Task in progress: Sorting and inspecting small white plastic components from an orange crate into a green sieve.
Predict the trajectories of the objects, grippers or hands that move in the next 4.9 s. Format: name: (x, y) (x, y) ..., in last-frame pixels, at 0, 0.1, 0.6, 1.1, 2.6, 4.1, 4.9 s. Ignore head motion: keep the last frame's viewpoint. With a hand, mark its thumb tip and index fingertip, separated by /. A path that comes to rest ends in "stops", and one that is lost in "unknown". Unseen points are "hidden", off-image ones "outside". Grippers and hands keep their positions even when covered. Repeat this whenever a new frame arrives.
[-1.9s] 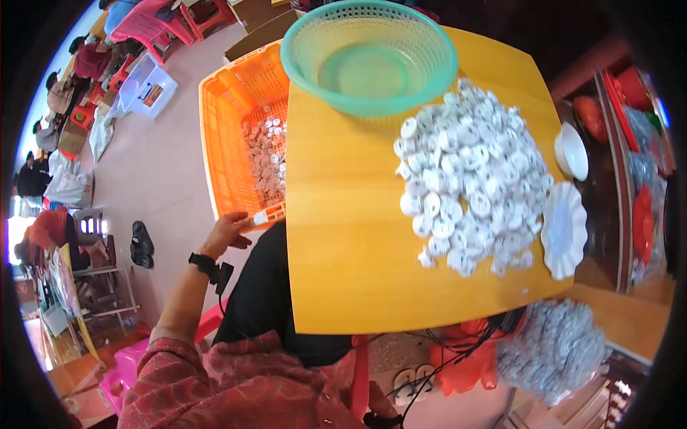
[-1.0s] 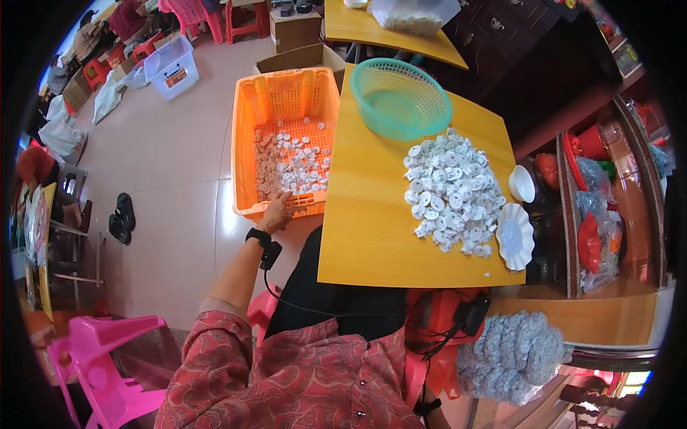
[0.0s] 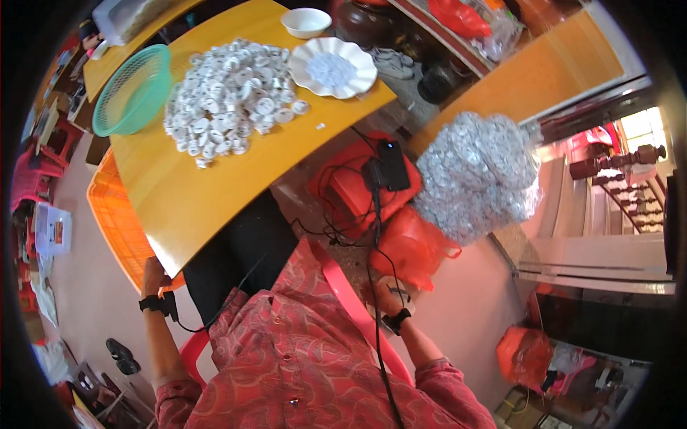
pair of beige flip-flops: (395, 300) (395, 300) (395, 300) (402, 304) (367, 290) hidden hidden
left hand: (167, 259)/(168, 262) (168, 240)/(173, 243) (168, 263)/(171, 249) (168, 267)/(168, 252) (173, 268)/(171, 255) (145, 251)/(148, 243) (218, 235)/(217, 223)
right hand: (371, 286)/(369, 292) (370, 297)/(369, 302) (371, 311)/(381, 306) (378, 303)/(397, 291) (363, 295)/(363, 294) (337, 231)/(325, 214) (347, 246)/(342, 229)

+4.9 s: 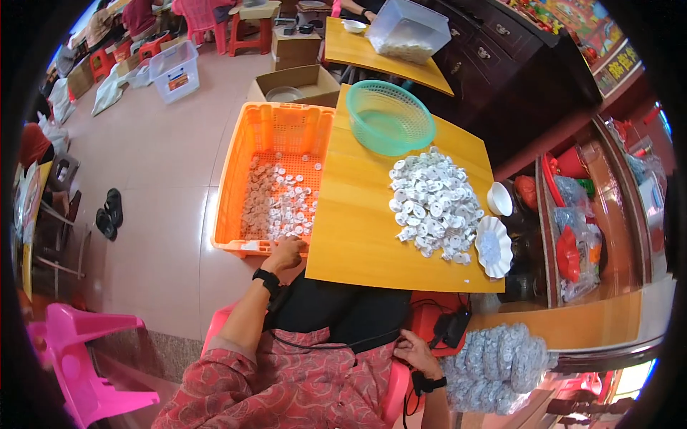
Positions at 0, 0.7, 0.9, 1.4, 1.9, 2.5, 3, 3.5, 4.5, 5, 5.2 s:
left hand: (297, 256)/(303, 247) (292, 237)/(292, 232) (310, 224)/(311, 212) (304, 242)/(307, 235) (326, 265)/(330, 256) (299, 253)/(292, 248) (296, 256)/(287, 262) (289, 249)/(287, 250) (326, 266)/(322, 232) stops
right hand: (394, 350)/(397, 336) (424, 332)/(428, 318) (421, 316)/(424, 300) (381, 312)/(383, 304) (376, 325)/(380, 316) (370, 344)/(370, 323) (368, 344)/(367, 324) (366, 343)/(366, 324) (459, 295)/(466, 279) (459, 296)/(465, 283) (460, 294)/(463, 289)

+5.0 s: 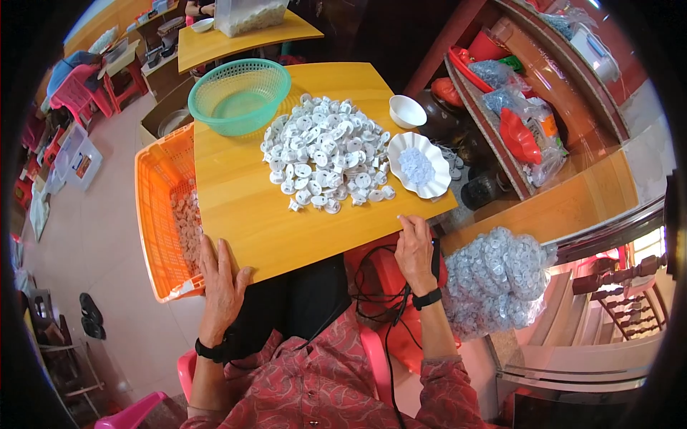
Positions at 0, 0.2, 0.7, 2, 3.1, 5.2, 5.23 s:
tiny white plastic piece: (399, 217) (400, 225) (400, 228) (297, 316) (293, 319) (273, 296) (277, 295)
left hand: (244, 269)/(221, 240) (244, 269)/(220, 241) (243, 269)/(221, 240) (294, 318)/(292, 313) (292, 316)/(295, 316) (269, 294)/(276, 298) (271, 293)/(278, 298)
right hand: (404, 234)/(404, 217) (403, 232)/(404, 225) (398, 230)/(400, 230) (304, 319)/(300, 301) (304, 316)/(305, 315) (312, 345)/(304, 339) (306, 329)/(298, 321)

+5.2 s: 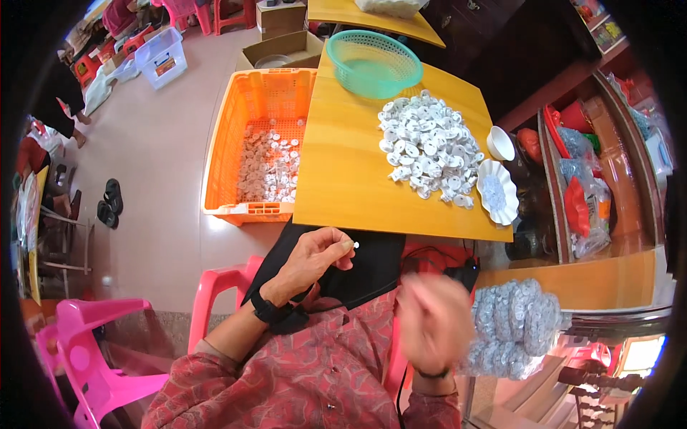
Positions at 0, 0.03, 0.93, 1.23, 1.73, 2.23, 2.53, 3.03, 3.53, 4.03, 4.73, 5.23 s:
tiny white plastic piece: (355, 245) (361, 245) (377, 254) (381, 253) (469, 223) (473, 224) (474, 225) (473, 222) (473, 222) hidden hidden hidden
left hand: (349, 242)/(351, 250) (351, 242)/(353, 250) (367, 253)/(367, 255) (370, 251)/(371, 254) (294, 178)/(298, 182) (272, 175)/(276, 176) (270, 178)/(274, 181) (269, 186)/(272, 187) (283, 200)/(281, 204) (260, 209)/(256, 223) (271, 199)/(270, 205) (261, 195)/(259, 202)
right hand: (406, 294)/(413, 281) (399, 280)/(404, 266) (382, 258)/(383, 253) (386, 258)/(392, 257) (469, 228)/(468, 232) (474, 229)/(476, 231) (479, 230)/(481, 232) (485, 232)/(487, 231) (466, 229)/(468, 225) (404, 218)/(404, 213) (367, 211)/(365, 205) (393, 231)/(393, 227)

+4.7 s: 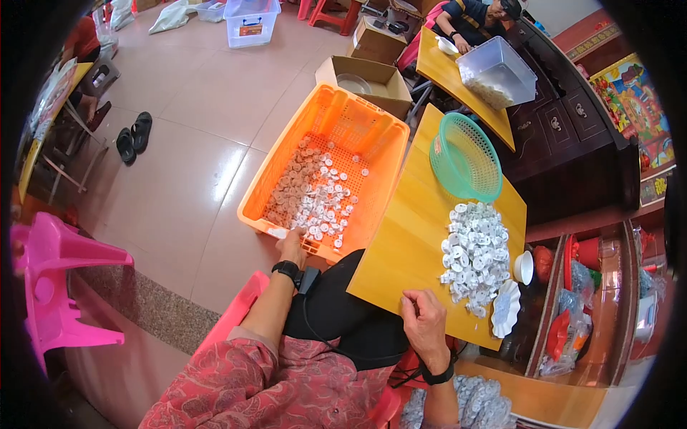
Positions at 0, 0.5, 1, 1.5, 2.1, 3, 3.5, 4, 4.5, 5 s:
orange plastic crate: (324, 174) (314, 169) (314, 170) (306, 167) (305, 167) (292, 164) (288, 162) (289, 162) (287, 164) (283, 150)
left hand: (303, 228)/(298, 231) (293, 217)/(287, 222) (296, 222)/(286, 222) (288, 218)/(276, 218) (289, 213)/(263, 229) (259, 210)/(256, 218) (262, 222)/(254, 219) (254, 237)/(247, 230) (247, 249)/(243, 244) (246, 248)/(245, 243)
right hand: (409, 300)/(410, 295) (416, 317)/(417, 314) (410, 310)/(411, 306) (399, 305)/(401, 301) (375, 307)/(377, 299) (350, 185)/(352, 185) (333, 183)/(346, 179) (342, 174)/(361, 166) (356, 166)/(365, 170) (349, 163)/(355, 160)

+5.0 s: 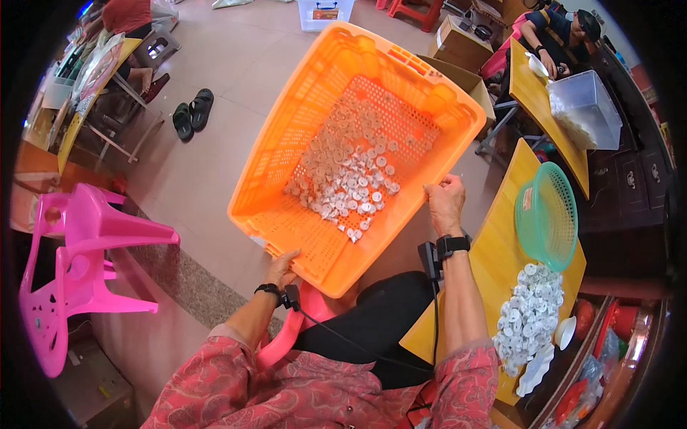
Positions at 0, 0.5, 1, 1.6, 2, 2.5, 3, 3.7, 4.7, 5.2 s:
orange plastic crate: (354, 159) (345, 154) (344, 153) (355, 157) (343, 156) (345, 161) (341, 162) (338, 165) (350, 156) (332, 148)
green plastic sieve: (546, 217) (546, 217) (546, 217) (546, 217) (546, 217) (546, 217) (546, 217) (546, 217) (551, 206) (400, 208)
left hand: (297, 249)/(296, 243) (305, 255)/(309, 256) (307, 257)/(310, 257) (294, 255)/(299, 255) (328, 205)/(317, 210) (348, 174)/(340, 176) (274, 220)/(258, 231) (289, 248)/(290, 247) stops
right hand: (428, 184)/(435, 181) (417, 198)/(431, 192) (419, 200)/(432, 197) (413, 215)/(422, 212) (414, 210)/(419, 210) (412, 224)/(417, 221) (410, 212)/(415, 208) (417, 203)/(420, 197) (534, 243)/(536, 229) (438, 268)/(432, 255)

